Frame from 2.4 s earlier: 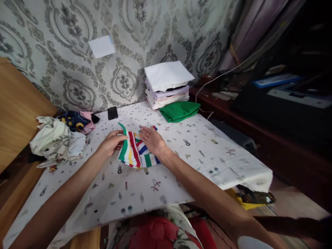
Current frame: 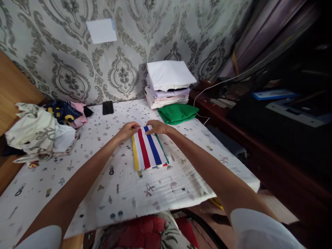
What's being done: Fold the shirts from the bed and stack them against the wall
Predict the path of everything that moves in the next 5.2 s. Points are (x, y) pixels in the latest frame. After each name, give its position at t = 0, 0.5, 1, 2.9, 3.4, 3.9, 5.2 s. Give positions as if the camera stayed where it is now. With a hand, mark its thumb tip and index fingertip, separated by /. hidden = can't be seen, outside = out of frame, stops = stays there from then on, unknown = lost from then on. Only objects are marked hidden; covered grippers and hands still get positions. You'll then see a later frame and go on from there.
multicolored striped shirt: (149, 149) (148, 150) (171, 141) hidden (180, 109) stops
black T-shirt: (88, 111) (88, 111) (88, 111) (86, 109) (24, 82) (72, 98) (114, 153)
left hand: (138, 129)/(140, 128) (137, 132)/(136, 125) (157, 155)/(156, 149) (86, 111)/(89, 109) (11, 75)/(12, 74) (42, 82)/(45, 84) (77, 143)/(75, 144)
right hand: (146, 133)/(145, 127) (147, 134)/(150, 131) (172, 123)/(177, 121) unknown

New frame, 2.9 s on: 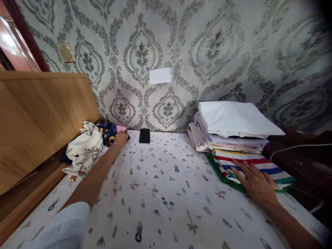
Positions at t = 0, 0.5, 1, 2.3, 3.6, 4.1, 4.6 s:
black T-shirt: (127, 136) (95, 110) (129, 137) (153, 227) (174, 239) (176, 247) (166, 248)
left hand: (125, 136)/(128, 134) (89, 103)/(89, 103) (107, 116)/(108, 117) (110, 175)/(108, 172) (117, 174)/(117, 170) (134, 214)/(139, 202) (97, 232)/(82, 239)

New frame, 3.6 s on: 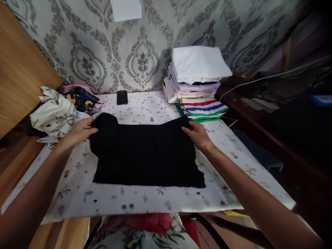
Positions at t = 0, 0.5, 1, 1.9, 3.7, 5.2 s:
black T-shirt: (147, 152) (148, 152) (141, 153) (135, 151) (135, 165) (136, 156)
left hand: (99, 131)/(98, 128) (119, 152)/(123, 145) (93, 170)/(82, 177) (100, 107)/(102, 107) unknown
right hand: (180, 127)/(181, 127) (187, 149)/(194, 137) (194, 166)/(192, 154) (187, 105)/(185, 100) outside/(173, 238) (170, 105)/(170, 104)

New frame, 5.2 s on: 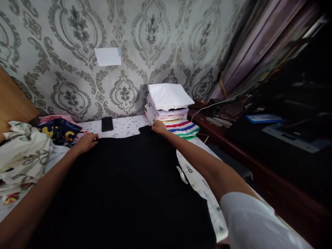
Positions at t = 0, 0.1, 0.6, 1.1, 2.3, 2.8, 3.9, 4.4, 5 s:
black T-shirt: (124, 188) (122, 190) (123, 193) (119, 205) (125, 201) (138, 196) (130, 199) (131, 202) (120, 202)

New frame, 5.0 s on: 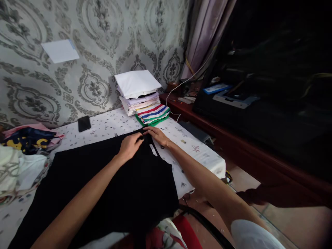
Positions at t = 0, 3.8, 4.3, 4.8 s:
black T-shirt: (101, 188) (107, 165) stops
left hand: (142, 139)/(144, 140) (44, 185)/(43, 188) (40, 189)/(40, 192) unknown
right hand: (146, 130)/(142, 129) (145, 146)/(148, 146) (143, 139)/(143, 141) (136, 139)/(139, 140)

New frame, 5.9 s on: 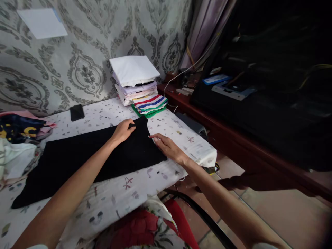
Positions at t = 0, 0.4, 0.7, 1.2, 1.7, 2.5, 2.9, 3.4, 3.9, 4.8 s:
black T-shirt: (91, 159) (90, 158) (93, 157) (95, 155) (95, 156) (97, 154) (97, 155) (101, 152) (104, 152) (105, 154)
left hand: (134, 127)/(135, 126) (132, 129)/(134, 127) (147, 128)/(143, 129) (143, 132)/(142, 133) (142, 134)/(142, 134) (132, 153)/(132, 148) (128, 147)/(132, 149) (129, 160)/(130, 157) (127, 150)/(124, 155) (125, 146)/(119, 150)
right hand: (153, 138)/(148, 139) (154, 147)/(150, 141) (151, 130)/(149, 130) (150, 122)/(144, 121) (145, 118)/(141, 118) (141, 129)/(140, 125) (142, 129)/(139, 125) (140, 137)/(138, 124) (136, 136)/(130, 132) (154, 162)/(145, 148)

